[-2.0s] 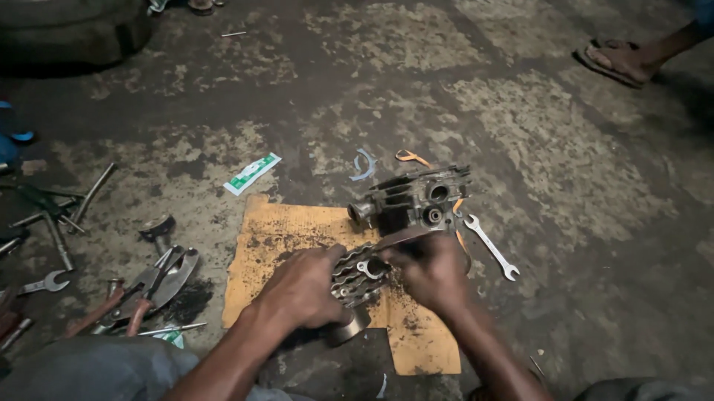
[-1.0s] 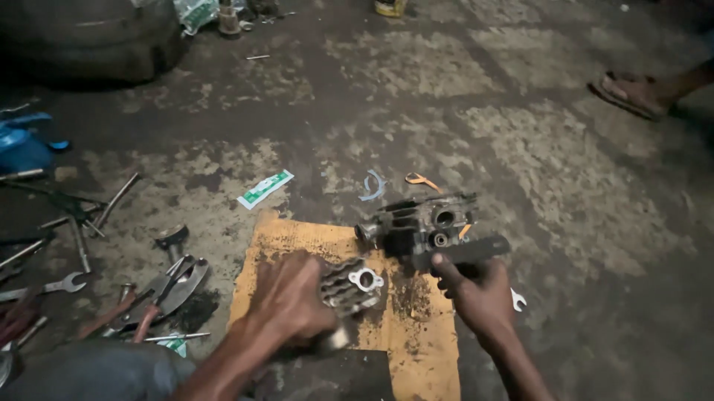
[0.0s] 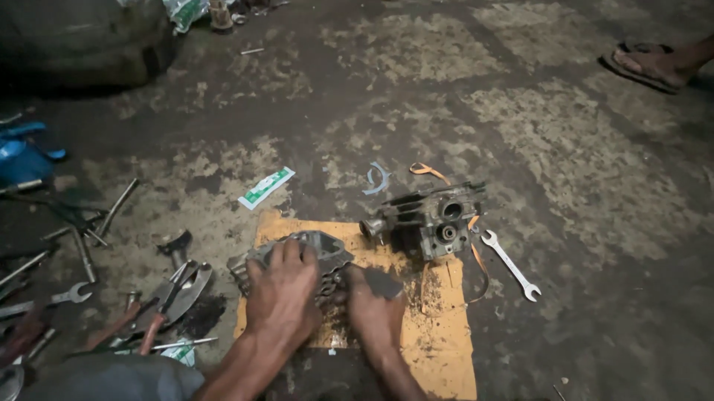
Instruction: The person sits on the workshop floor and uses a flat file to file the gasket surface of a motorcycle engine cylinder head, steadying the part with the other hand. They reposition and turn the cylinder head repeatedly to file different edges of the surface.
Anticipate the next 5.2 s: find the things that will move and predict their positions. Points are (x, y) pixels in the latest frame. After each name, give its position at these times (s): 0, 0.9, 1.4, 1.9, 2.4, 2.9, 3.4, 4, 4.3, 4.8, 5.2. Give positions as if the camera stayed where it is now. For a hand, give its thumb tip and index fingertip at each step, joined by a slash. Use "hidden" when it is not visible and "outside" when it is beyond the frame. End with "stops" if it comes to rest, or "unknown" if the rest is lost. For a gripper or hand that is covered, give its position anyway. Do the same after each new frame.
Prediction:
flat serrated file blade: (377, 281) (389, 266) (386, 270) (385, 271) (383, 267) (388, 279) (349, 295) (377, 278) (357, 297) (339, 300) (347, 286)
left hand: (298, 308)/(303, 251) (295, 272)/(299, 244) (296, 291)/(302, 245) (300, 296)/(304, 241) (300, 296)/(305, 247) (306, 305)/(300, 244) (304, 283)/(301, 248) (298, 292)/(297, 242) (297, 295)/(295, 242) (291, 294)/(296, 246) (294, 289)/(297, 241)
right hand: (353, 271)/(347, 279) (372, 259)/(376, 288) (369, 258)/(358, 266) (366, 263)/(363, 271) (368, 268)/(354, 273) (365, 266)/(349, 277) (332, 282)/(322, 295) (352, 276)/(350, 289) (345, 302)/(341, 287) (362, 292)/(346, 278) (371, 287)/(382, 279)

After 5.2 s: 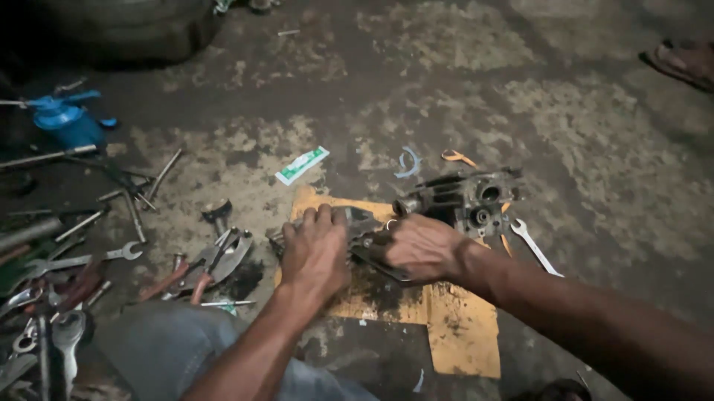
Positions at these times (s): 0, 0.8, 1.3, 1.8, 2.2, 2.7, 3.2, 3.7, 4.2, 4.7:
finned engine cylinder barrel: (332, 238) (324, 239) (321, 237) (335, 237) (318, 240) (331, 214) (364, 241) (364, 248) (335, 229) (354, 226)
flat serrated file blade: (377, 263) (370, 257) (404, 257) (424, 284) (486, 263) (493, 245) (487, 247) (480, 252) stops
left hand: (329, 261)/(333, 217) (332, 270)/(330, 219) (324, 265)/(329, 218) (327, 264)/(327, 218) (323, 249)/(331, 241) (361, 245)/(360, 240) (311, 247)/(345, 214) (316, 277)/(353, 214) (335, 235)/(335, 216) (328, 240)/(322, 204)
right hand: (400, 265)/(411, 258) (391, 272)/(393, 243) (389, 263)/(389, 255) (409, 289)/(408, 294) (467, 268)/(465, 262) (472, 249)/(470, 241) (469, 253)/(466, 247) (464, 263)/(466, 264) (460, 268)/(461, 261) (464, 265)/(470, 272)

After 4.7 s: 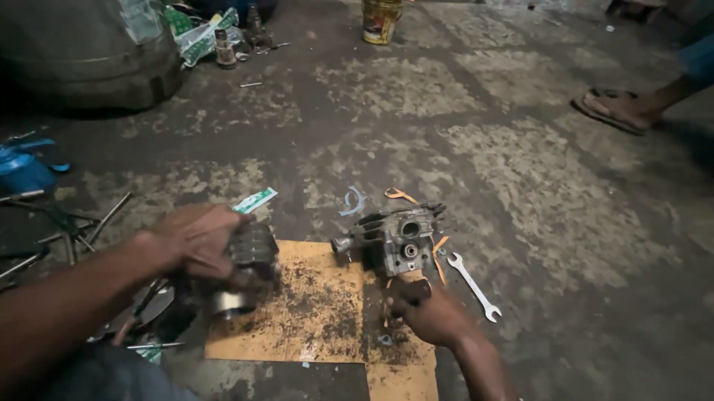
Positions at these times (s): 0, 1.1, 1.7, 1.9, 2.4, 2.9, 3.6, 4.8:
finned engine cylinder barrel: (240, 265) (223, 268) stops
engine cylinder head: (393, 239) (392, 243) (337, 277) (337, 285) (347, 294) (372, 299) (398, 290) (351, 284)
flat serrated file blade: (409, 290) (446, 267) (470, 258) (469, 255) (481, 256) (482, 246) (495, 243) (428, 249)
left hand: (243, 278)/(247, 242) (346, 249)/(339, 234) (364, 230)/(372, 232) (344, 236)/(346, 238) (337, 282)/(364, 220) (400, 239)/(394, 220) (383, 282)/(377, 243) (335, 284)/(338, 237)
right hand: (391, 300)/(402, 308) (431, 264)/(428, 288) (452, 262)/(449, 275) (453, 258)/(456, 272) (464, 262)/(464, 273) (465, 253)/(454, 255) (472, 258)/(472, 258) (405, 249)/(417, 246)

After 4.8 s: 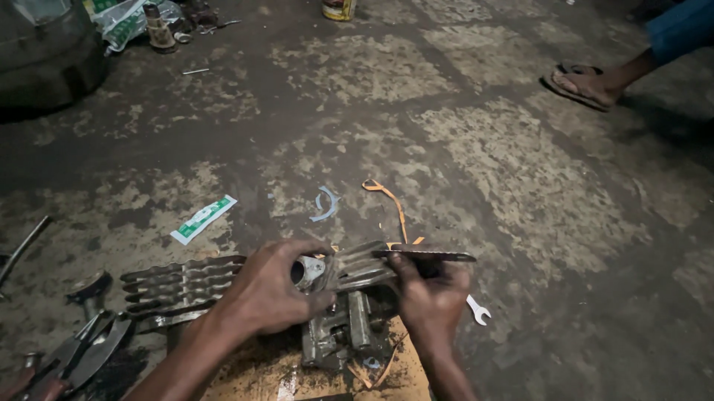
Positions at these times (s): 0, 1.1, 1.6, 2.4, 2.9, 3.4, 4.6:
flat serrated file blade: (425, 255) (419, 242) (419, 244) (404, 243) (405, 241) (396, 239) (420, 236)
left hand: (330, 304)/(327, 249) (337, 299)/(323, 226) (296, 298)/(325, 243) (299, 298)/(326, 247) (305, 302)/(336, 247) (313, 297)/(340, 251) (307, 301)/(334, 250)
right hand: (401, 257)/(413, 253) (395, 247)/(407, 243) (399, 245)/(410, 242) (387, 247)/(399, 244) (384, 249)/(391, 242) (383, 249)/(390, 243) (403, 240)/(426, 239)

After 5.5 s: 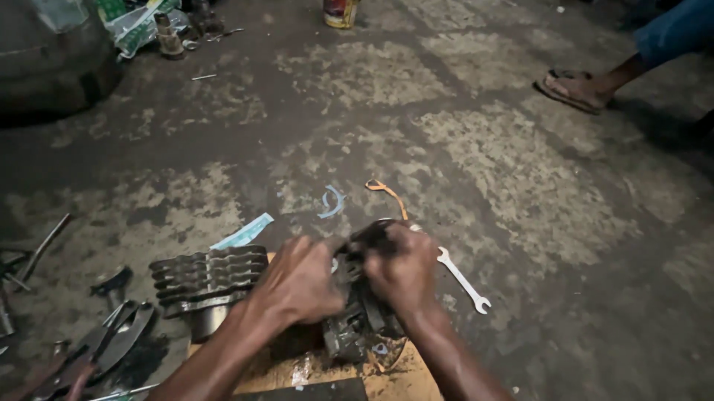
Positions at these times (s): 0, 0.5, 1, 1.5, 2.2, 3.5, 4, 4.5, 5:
flat serrated file blade: (370, 235) (380, 229) (412, 222) (400, 228) (402, 221) (392, 250) (398, 250) (447, 210) (434, 235)
left hand: (322, 291)/(330, 252) (322, 288)/(337, 244) (314, 289)/(329, 246) (319, 287)/(337, 236) (320, 291)/(336, 243) (327, 290)/(343, 249) (330, 289)/(339, 251) (347, 288)/(346, 234) (324, 220)/(310, 263)
right hand: (372, 248)/(362, 237) (368, 240)/(378, 230) (394, 227)/(402, 226) (384, 235)/(395, 231) (388, 230)/(400, 224) (379, 260)/(385, 252) (384, 257)/(396, 248) (424, 226)/(423, 223) (411, 234)/(422, 228)

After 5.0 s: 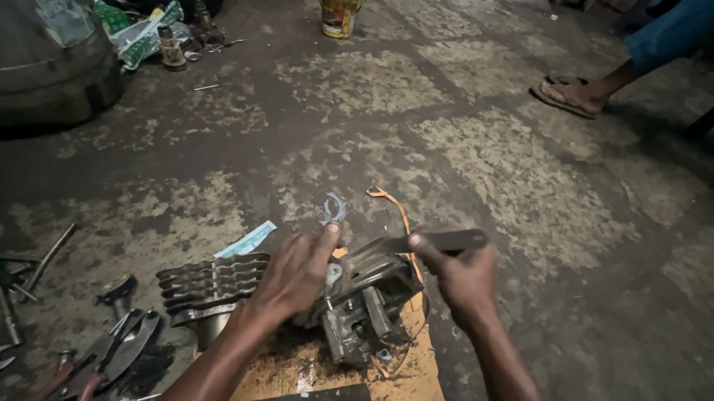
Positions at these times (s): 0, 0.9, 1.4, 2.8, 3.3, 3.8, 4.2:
engine cylinder head: (359, 299) (361, 306) (349, 308) (350, 307) (344, 308) (336, 301) (367, 314)
flat serrated file blade: (436, 242) (385, 258) (380, 254) (382, 264) (382, 245) (377, 258) (446, 236)
left hand: (326, 229)/(313, 272) (337, 240)/(319, 285) (329, 229)/(325, 268) (334, 229)/(331, 263) (305, 217)/(331, 241) (302, 227)/(330, 243) (312, 242)/(349, 253)
right hand: (414, 242)/(424, 236) (370, 273)/(375, 264) (368, 258)/(380, 261) (367, 269)/(380, 277) (357, 256)/(364, 253) (357, 267)/(359, 273) (425, 236)/(422, 252)

